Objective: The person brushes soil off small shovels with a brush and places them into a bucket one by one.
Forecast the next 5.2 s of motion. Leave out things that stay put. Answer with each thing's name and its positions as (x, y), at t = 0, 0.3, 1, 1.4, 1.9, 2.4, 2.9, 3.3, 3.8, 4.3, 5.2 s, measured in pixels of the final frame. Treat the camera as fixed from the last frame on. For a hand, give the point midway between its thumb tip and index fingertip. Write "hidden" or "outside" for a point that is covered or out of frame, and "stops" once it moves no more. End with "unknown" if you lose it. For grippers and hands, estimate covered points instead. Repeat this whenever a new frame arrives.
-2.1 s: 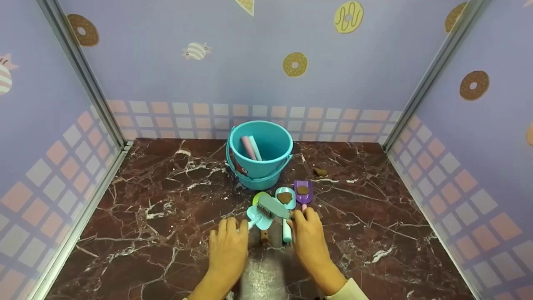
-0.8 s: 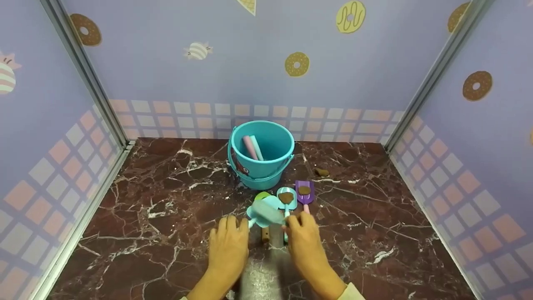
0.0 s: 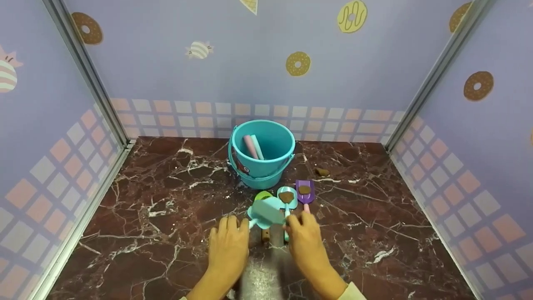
gray-green scrub brush: (272, 214) (285, 197) (292, 203) (272, 219) (293, 202) (289, 201) (264, 224) (280, 207) (267, 220) (279, 204) (268, 219)
right hand: (283, 219) (291, 207) (300, 210) (282, 223) (300, 209) (300, 207) (277, 225) (289, 212) (279, 221) (288, 211) (279, 223)

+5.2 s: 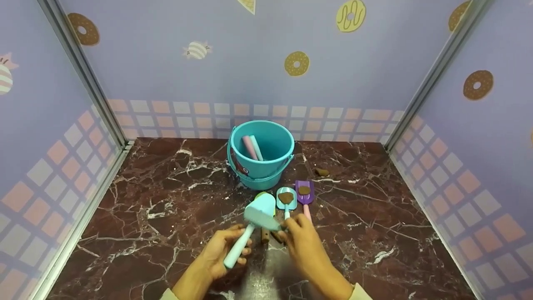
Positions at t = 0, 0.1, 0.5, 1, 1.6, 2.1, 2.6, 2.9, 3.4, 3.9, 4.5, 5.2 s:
gray-green scrub brush: (267, 221) (275, 213) (292, 201) (296, 201) (298, 206) stops
light blue pointed shovel: (250, 231) (250, 231) (252, 230) (250, 169) (258, 151) (259, 154) (257, 156) (256, 157) (246, 152) stops
green shovel with wooden handle: (265, 232) (265, 232) (265, 232) (265, 232) (265, 232) (265, 232) (265, 232) (265, 232) (265, 232) (265, 232) (269, 218) (264, 216)
left hand: (245, 226) (245, 229) (247, 229) (242, 171) (252, 150) (252, 148) (252, 148) (254, 149) (237, 180) (229, 206) (263, 217) (252, 209)
right hand: (278, 225) (285, 219) (301, 208) (304, 210) (307, 213) (311, 214) stops

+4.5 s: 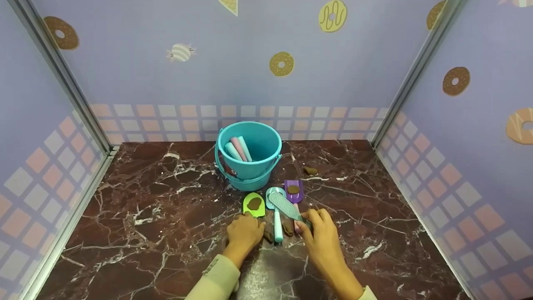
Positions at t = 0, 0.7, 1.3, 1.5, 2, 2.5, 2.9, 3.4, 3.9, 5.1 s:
gray-green scrub brush: (288, 208) (289, 207) (268, 216) (260, 221) (268, 214) (259, 218) (271, 208) (264, 215) (271, 202) (270, 210)
green shovel with wooden handle: (253, 217) (246, 214) (236, 219) (237, 220) (238, 227) (239, 226) (239, 226) (237, 228) stops
left hand: (253, 217) (241, 211) (234, 219) (236, 220) (239, 224) (240, 225) (240, 227) stops
right hand: (297, 216) (299, 215) (279, 223) (271, 227) (279, 220) (273, 222) (281, 213) (274, 221) (278, 211) (281, 217)

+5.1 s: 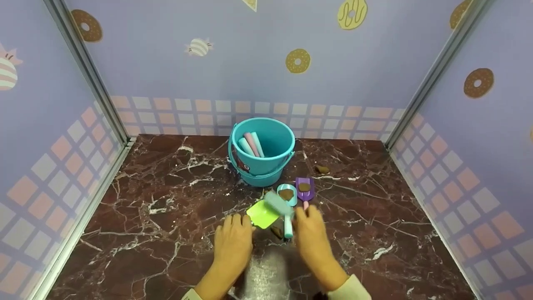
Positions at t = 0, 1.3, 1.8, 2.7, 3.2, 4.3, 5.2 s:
gray-green scrub brush: (281, 206) (271, 217) (287, 201) (266, 218) (287, 199) (265, 221) (303, 203)
green shovel with wooden handle: (254, 222) (254, 224) (256, 224) (255, 226) (256, 225) (254, 227) (252, 169)
left hand: (247, 222) (251, 221) (253, 224) (252, 224) (253, 224) (250, 226) (246, 174)
right hand: (292, 214) (282, 220) (293, 209) (279, 220) (294, 207) (277, 223) (310, 211)

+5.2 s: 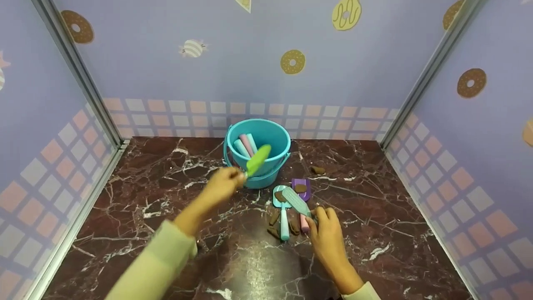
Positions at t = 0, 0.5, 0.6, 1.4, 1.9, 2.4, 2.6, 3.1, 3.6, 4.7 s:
green shovel with wooden handle: (247, 172) (247, 144) (249, 148) hidden hidden (241, 152) stops
light blue rounded scoop shovel: (284, 213) (284, 213) (284, 213) (284, 213) (284, 213) (284, 213) (284, 213) (284, 206) (284, 205) (245, 214)
left hand: (242, 176) (237, 144) (240, 141) (246, 146) (252, 151) (232, 214) (237, 219) (284, 210) (283, 209) (237, 212)

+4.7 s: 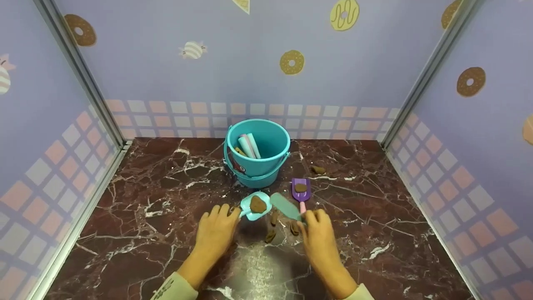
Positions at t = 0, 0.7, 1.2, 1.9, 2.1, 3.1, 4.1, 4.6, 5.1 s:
gray-green scrub brush: (289, 209) (267, 221) (283, 210) (273, 209) (276, 205) (262, 222) (261, 226) (290, 202) (291, 201)
light blue rounded scoop shovel: (244, 212) (245, 216) (242, 219) (244, 222) (245, 222) (244, 224) (244, 225) (244, 223) (241, 226)
left hand: (236, 211) (238, 214) (233, 218) (236, 222) stops
right hand: (296, 216) (278, 226) (290, 214) (282, 217) (281, 214) (273, 225) (273, 230) (298, 209) (298, 208)

